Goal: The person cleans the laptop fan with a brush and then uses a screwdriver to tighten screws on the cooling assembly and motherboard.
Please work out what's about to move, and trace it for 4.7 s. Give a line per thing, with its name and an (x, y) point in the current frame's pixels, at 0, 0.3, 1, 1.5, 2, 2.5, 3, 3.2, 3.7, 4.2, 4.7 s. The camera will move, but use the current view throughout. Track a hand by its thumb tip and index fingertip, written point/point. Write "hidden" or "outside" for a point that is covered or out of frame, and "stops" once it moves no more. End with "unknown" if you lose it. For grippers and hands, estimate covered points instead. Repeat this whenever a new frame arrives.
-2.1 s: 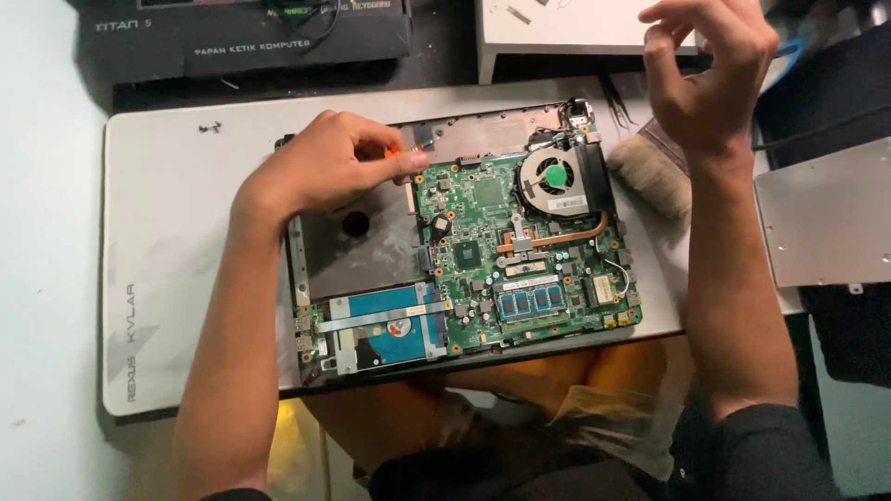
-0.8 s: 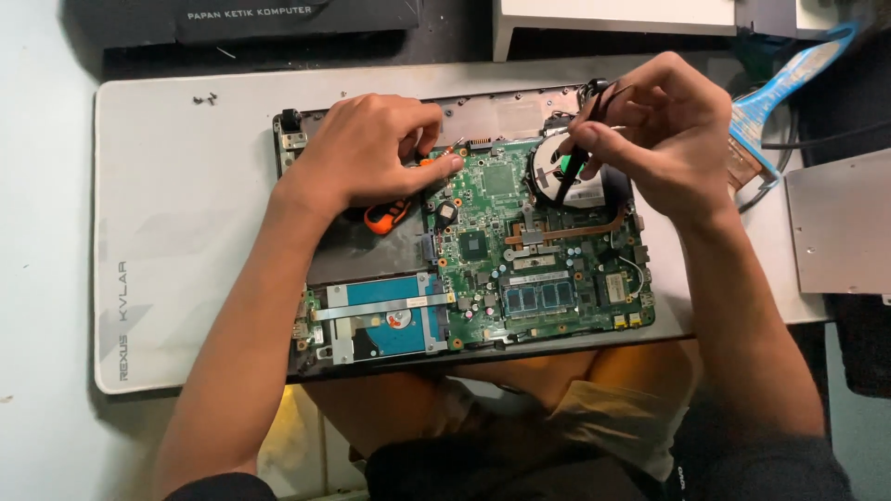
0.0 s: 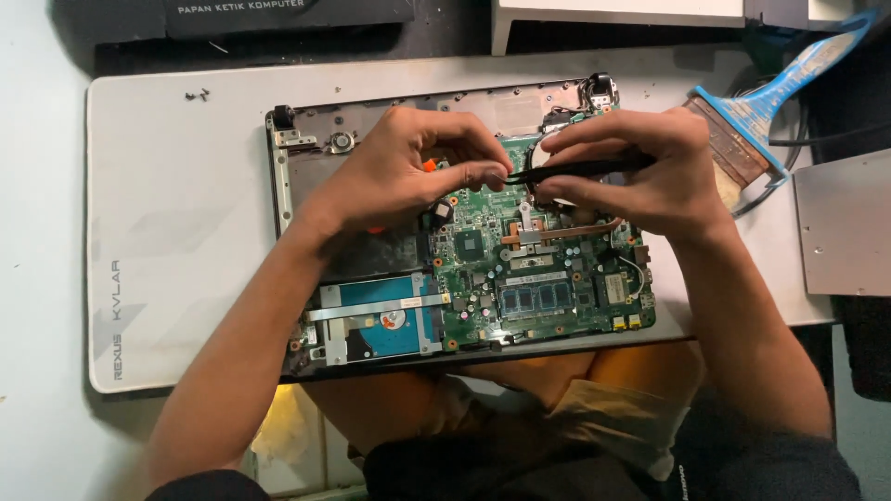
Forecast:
black tweezers: (578, 168) (590, 137) (606, 164) (585, 186) (576, 180) (601, 174) (599, 177) (585, 190) (584, 175) (606, 177) (591, 179)
orange and black screwdriver: (411, 188) (431, 163) (390, 202) stops
left hand: (501, 184)/(509, 172) (504, 159)/(512, 147) (468, 125)/(471, 118) (466, 124)/(466, 123) stops
right hand: (537, 198)/(545, 144) (553, 160)/(588, 61) (563, 203)/(558, 179) (553, 205)/(552, 186) (547, 204)/(552, 185) (552, 196)/(557, 188) (552, 200)/(556, 188) (551, 206)/(552, 195) (551, 199)/(557, 187) stops

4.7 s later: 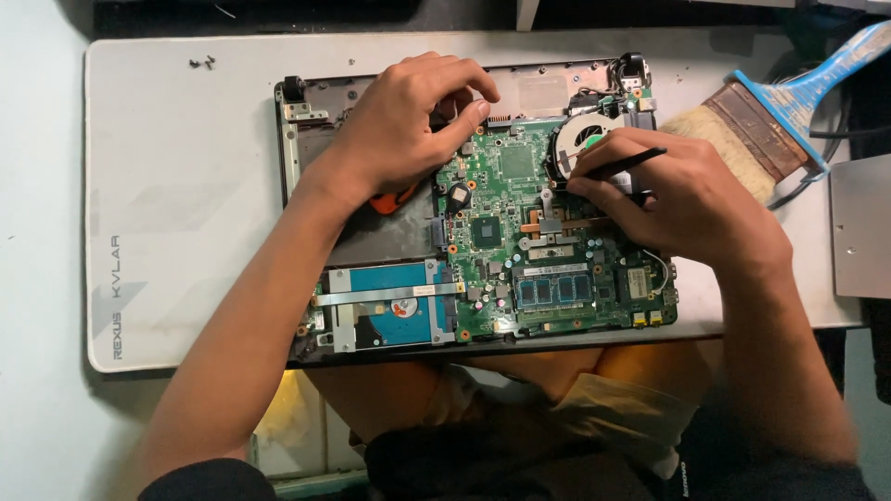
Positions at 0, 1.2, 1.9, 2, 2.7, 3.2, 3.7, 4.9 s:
black tweezers: (620, 166) (624, 165) (622, 180) (611, 192) (612, 193) (614, 195) (631, 180) (633, 178)

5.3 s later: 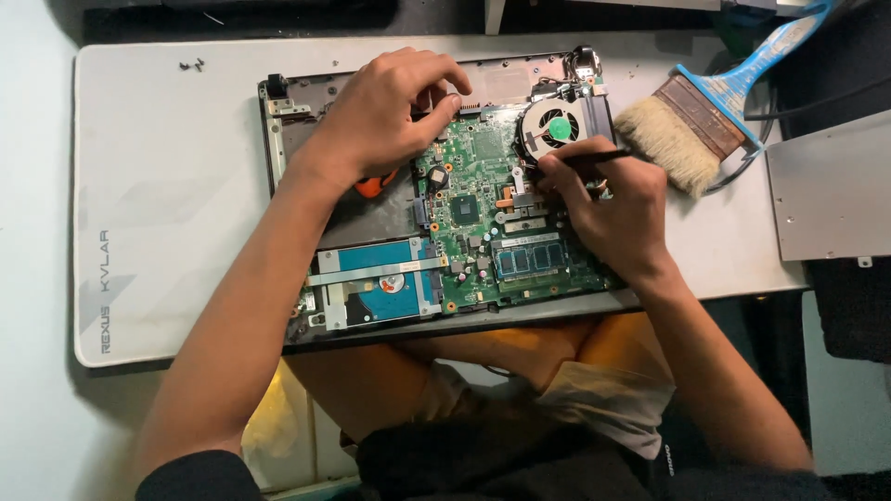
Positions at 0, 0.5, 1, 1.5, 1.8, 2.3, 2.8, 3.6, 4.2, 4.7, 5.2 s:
black tweezers: (585, 160) (633, 134) (621, 144) (582, 166) (580, 175) (599, 159) (593, 163) (686, 73) (639, 18) (602, 81) (599, 75)
orange and black screwdriver: (386, 170) hidden hidden hidden hidden hidden hidden hidden hidden (373, 142) (548, 63)
left hand: (457, 105)/(466, 96) (495, 157)/(519, 144) (498, 145)/(525, 149) (506, 156)/(519, 148) (513, 153)/(520, 146) (516, 134)/(522, 141) (520, 141)/(527, 141) (501, 157)/(505, 134) (496, 175)/(510, 151) (414, 109)/(368, 99) (543, 55)/(510, 24)
right hand: (543, 165)/(550, 158) (590, 136)/(591, 142) (577, 146)/(581, 149) (544, 170)/(554, 157) (536, 170)/(546, 160) (534, 156)/(550, 155) (538, 156)/(550, 159) (620, 68)/(629, 70) (622, 24)/(659, 75) (616, 42)/(641, 68) (577, 110)/(579, 34)

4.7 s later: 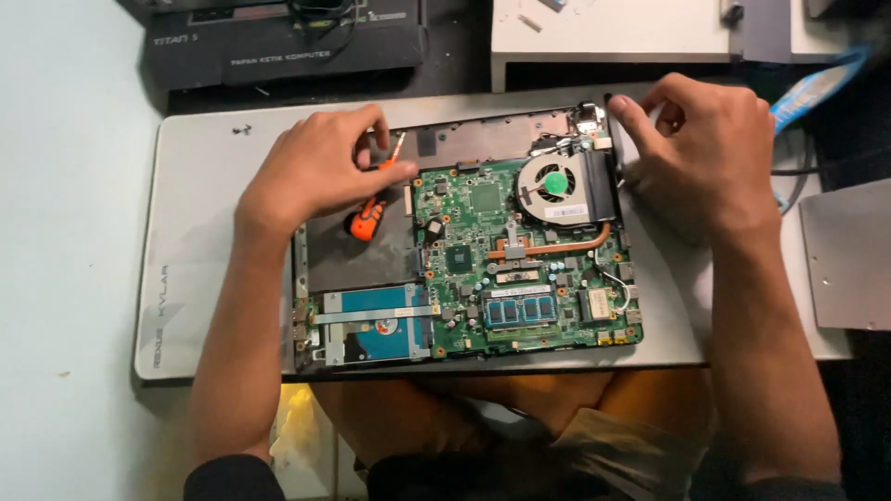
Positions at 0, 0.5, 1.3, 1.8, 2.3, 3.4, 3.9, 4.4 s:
black tweezers: (613, 132) (609, 126) (604, 115) stops
orange and black screwdriver: (377, 198) (516, 138) (660, 100) (660, 105) (671, 130) (662, 197) (646, 193) (664, 185)
left hand: (414, 168)/(375, 160) (509, 132)/(480, 105) (545, 211)/(545, 149) (547, 205)/(541, 134) (536, 174)/(520, 159) (537, 179)/(518, 166) stops
right hand: (611, 102)/(642, 124) (544, 179)/(547, 110) (682, 31)/(657, 84) (688, 55)/(663, 101) (705, 54)/(669, 116) (619, 179)/(690, 212) (621, 187)/(684, 204) (625, 193)/(642, 172)

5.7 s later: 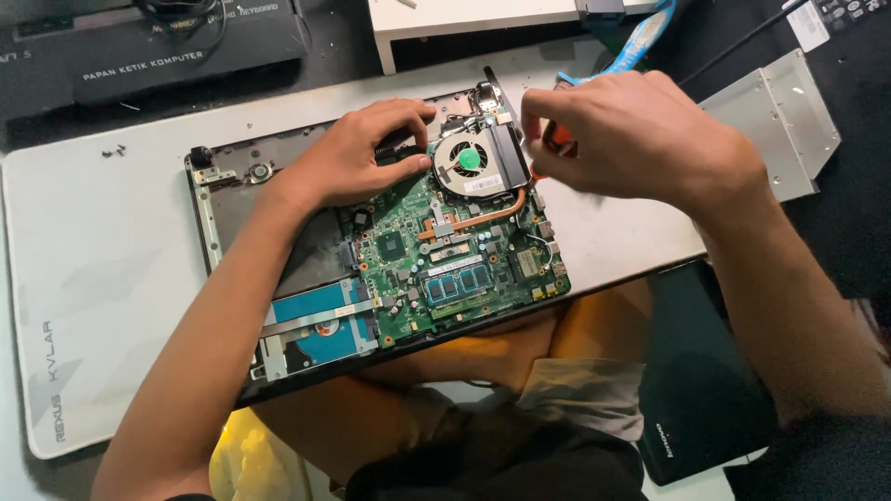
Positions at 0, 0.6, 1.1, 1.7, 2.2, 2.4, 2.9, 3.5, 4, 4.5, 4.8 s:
orange and black screwdriver: (554, 145) (555, 145) (554, 146) (552, 147) (550, 144) (554, 147) (547, 142) (554, 141) (555, 140) (552, 139) (577, 91)
left hand: (427, 164)/(427, 148) (431, 165)/(428, 153) (428, 166)/(432, 147) (426, 165)/(438, 120) (427, 165)/(437, 128) (426, 165)/(439, 121) (427, 165)/(433, 140) (425, 165)/(437, 117) (424, 163)/(438, 116) (425, 164)/(437, 118) (425, 154)/(421, 145)
right hand: (530, 146)/(545, 132) (537, 158)/(541, 139) (515, 148)/(566, 136) (511, 162)/(553, 130) (535, 165)/(553, 152) (535, 135)/(570, 145) (532, 162)/(543, 135) (529, 176)/(555, 137) (537, 165)/(539, 125) (529, 154)/(539, 127) (559, 93)/(575, 74)

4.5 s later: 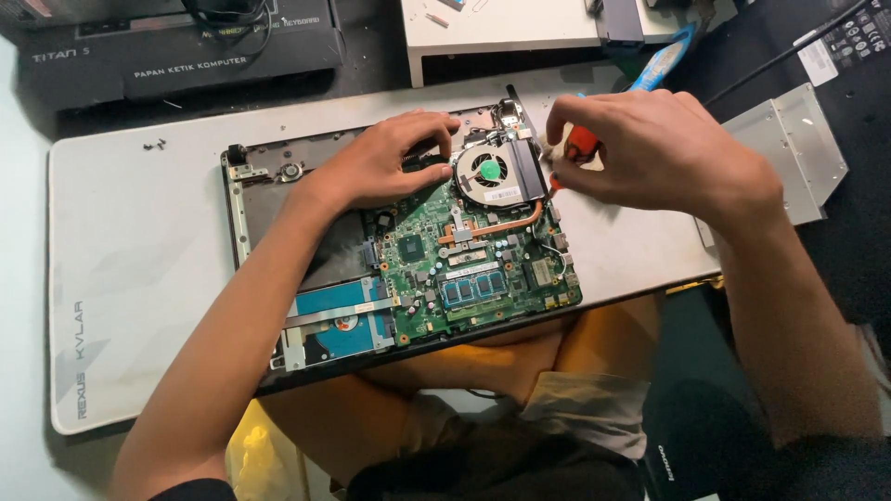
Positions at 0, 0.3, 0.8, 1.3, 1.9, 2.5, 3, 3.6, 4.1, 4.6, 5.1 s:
orange and black screwdriver: (574, 153) (601, 109) (497, 60) (490, 84) (495, 88) (498, 88) (501, 95) (499, 98) (497, 100) (528, 71) (576, 70)
small screw: hidden (536, 161) (421, 95) (415, 104) (281, 123) hidden hidden (299, 123) hidden hidden hidden
left hand: (449, 171)/(463, 128) (451, 161)/(447, 153) (417, 107)/(414, 108) (411, 111)/(413, 108) (281, 117)/(280, 114) (298, 119)/(294, 119) (313, 139)/(310, 113) (293, 99)/(295, 102) (293, 127)/(287, 122) (297, 104)/(296, 107) (409, 130)/(402, 110)
right hand: (552, 166)/(562, 142) (583, 110)/(599, 93) (494, 41)/(502, 44) (485, 76)/(495, 68) (493, 74)/(502, 73) (497, 73)/(507, 75) (497, 81)/(509, 80) (494, 85)/(507, 80) (493, 85)/(504, 81) (528, 53)/(537, 59) (571, 28)/(584, 25)

